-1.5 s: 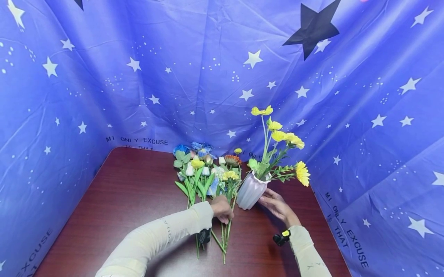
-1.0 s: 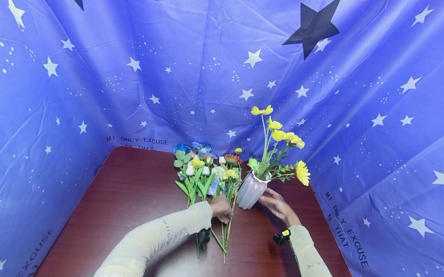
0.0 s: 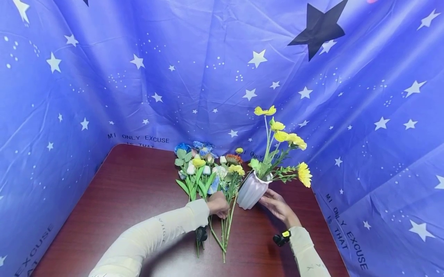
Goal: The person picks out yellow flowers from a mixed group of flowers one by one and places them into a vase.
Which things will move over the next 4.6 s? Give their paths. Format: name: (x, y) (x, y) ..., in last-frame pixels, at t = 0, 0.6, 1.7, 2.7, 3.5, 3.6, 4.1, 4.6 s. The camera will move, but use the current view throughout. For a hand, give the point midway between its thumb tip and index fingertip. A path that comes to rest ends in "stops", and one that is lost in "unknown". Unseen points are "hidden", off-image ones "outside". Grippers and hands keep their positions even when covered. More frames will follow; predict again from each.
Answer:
yellow carnation with leafy stem: (232, 189) (232, 180) (234, 171) (236, 164) (247, 160) (248, 158) (254, 143) (258, 133)
left hand: (231, 214) (234, 204) (238, 194) (239, 186) (243, 183) (244, 182) (250, 168) (260, 158)

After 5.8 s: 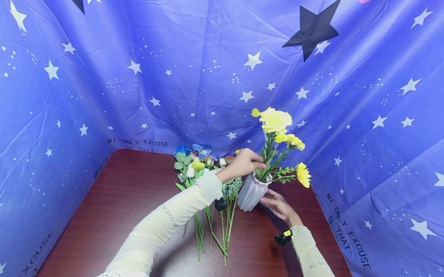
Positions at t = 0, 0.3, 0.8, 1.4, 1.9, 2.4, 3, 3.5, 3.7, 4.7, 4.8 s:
yellow carnation with leafy stem: (268, 149) (271, 152) (274, 157) (277, 158) (279, 158) (278, 158) (279, 161) (281, 169) stops
left hand: (272, 168) (272, 171) (275, 174) (274, 178) (275, 178) (275, 176) (277, 176) (276, 175) (276, 176) (273, 178) (273, 179)

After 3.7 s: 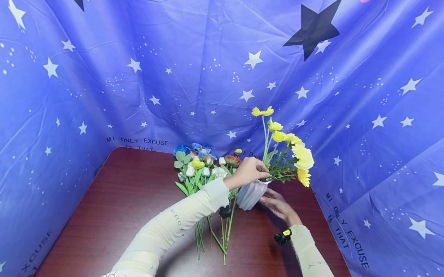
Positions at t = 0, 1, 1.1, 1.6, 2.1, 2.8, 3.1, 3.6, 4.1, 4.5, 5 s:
left hand: (276, 175) (273, 178) (273, 178) (271, 179) (273, 178) (273, 176) (271, 173) (260, 169) (245, 178) (239, 189) (240, 198)

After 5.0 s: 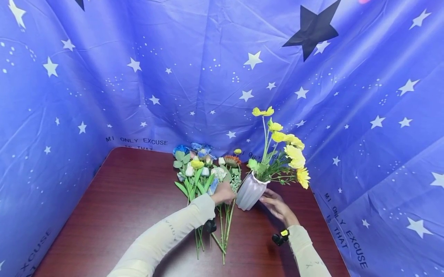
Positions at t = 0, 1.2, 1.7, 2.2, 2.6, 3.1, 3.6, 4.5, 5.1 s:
branched yellow poppy stem: (234, 198) (234, 197) (235, 196) (235, 194) (235, 193) (234, 187) (230, 183) (230, 178) (232, 166)

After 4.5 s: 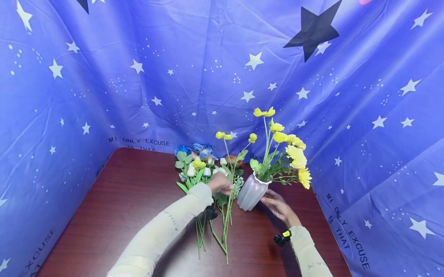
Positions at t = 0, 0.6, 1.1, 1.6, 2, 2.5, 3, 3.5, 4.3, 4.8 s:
branched yellow poppy stem: (232, 178) (233, 166) (235, 158) (234, 144) (234, 134) (237, 129) (250, 133) (260, 126) (263, 127) (264, 136)
left hand: (235, 187) (237, 180) (237, 174) (235, 164) (238, 154) (242, 148) (251, 149) (264, 145) (269, 141) (269, 150)

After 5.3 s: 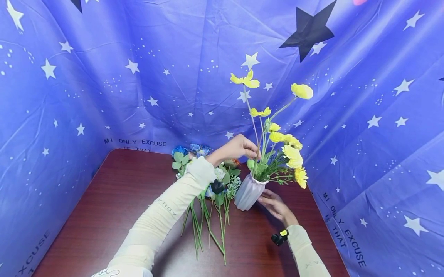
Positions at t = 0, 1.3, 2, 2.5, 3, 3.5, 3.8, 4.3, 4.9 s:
branched yellow poppy stem: (261, 143) (263, 151) (266, 149) (266, 148) (265, 154) stops
left hand: (265, 157) (265, 168) (269, 167) (270, 162) (268, 170) (266, 172) stops

